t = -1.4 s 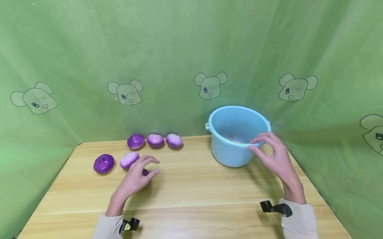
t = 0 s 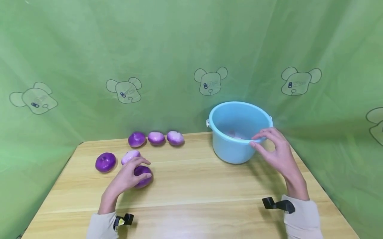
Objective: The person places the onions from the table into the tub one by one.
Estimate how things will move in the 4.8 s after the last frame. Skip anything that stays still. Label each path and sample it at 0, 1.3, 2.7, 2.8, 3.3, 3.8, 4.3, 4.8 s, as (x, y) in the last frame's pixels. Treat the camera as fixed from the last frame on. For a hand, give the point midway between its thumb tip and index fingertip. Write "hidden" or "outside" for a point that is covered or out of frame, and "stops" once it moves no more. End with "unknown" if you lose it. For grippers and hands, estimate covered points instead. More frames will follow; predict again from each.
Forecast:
purple onion: (143, 177) (144, 176) (143, 175) (143, 176) (142, 174) (143, 173) (142, 170) (140, 168)

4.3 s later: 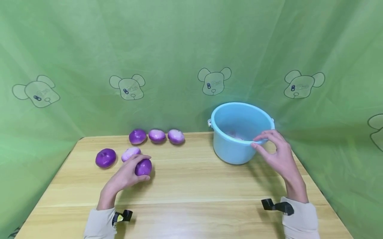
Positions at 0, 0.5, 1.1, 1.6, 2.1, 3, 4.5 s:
purple onion: (143, 168) (141, 165) (140, 164) (140, 163) (140, 162) (141, 160) (143, 158)
left hand: (160, 166) (159, 164) (157, 162) (157, 160) (157, 160) (158, 158) (161, 156)

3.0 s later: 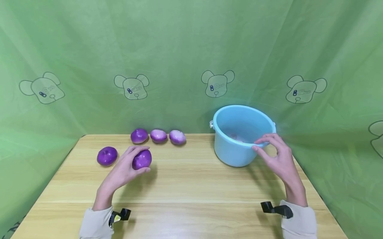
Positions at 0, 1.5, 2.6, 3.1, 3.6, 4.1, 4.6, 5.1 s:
purple onion: (142, 159) (145, 157) (152, 153) (155, 151) (157, 150) (160, 149) (164, 146) (166, 145)
left hand: (159, 157) (163, 155) (169, 151) (172, 149) (175, 147) (178, 146) (181, 144) (183, 142)

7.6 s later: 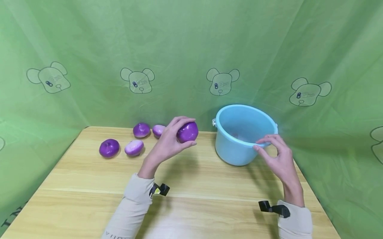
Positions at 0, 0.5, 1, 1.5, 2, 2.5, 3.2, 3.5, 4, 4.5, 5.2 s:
purple onion: (187, 132) (192, 131) (198, 130) (204, 129) (210, 129) (216, 128) (224, 127) (227, 126) (229, 124) (233, 122) (236, 122)
left hand: (204, 131) (209, 130) (215, 130) (221, 129) (227, 129) (232, 128) (241, 127) (243, 126) (245, 124) (249, 123) (251, 122)

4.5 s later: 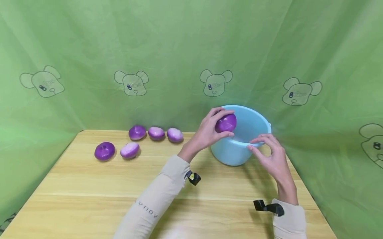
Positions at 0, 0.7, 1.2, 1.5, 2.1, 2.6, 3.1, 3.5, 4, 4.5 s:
purple onion: (226, 123) (228, 122) (229, 123) (230, 123) (230, 123) (229, 123) (230, 124) (235, 138) stops
left hand: (242, 123) (244, 122) (245, 123) (245, 124) (245, 124) (244, 124) (244, 126) (240, 132) (240, 132) (237, 132)

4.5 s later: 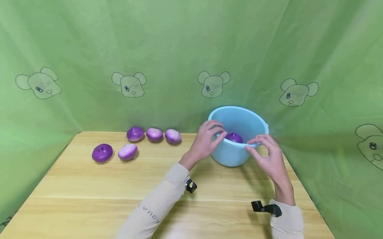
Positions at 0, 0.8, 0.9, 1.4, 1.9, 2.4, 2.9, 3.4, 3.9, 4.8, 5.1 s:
left hand: (235, 133) (223, 132) (221, 132) (206, 128) (198, 128) (192, 129) (191, 132) (190, 136) (189, 139) stops

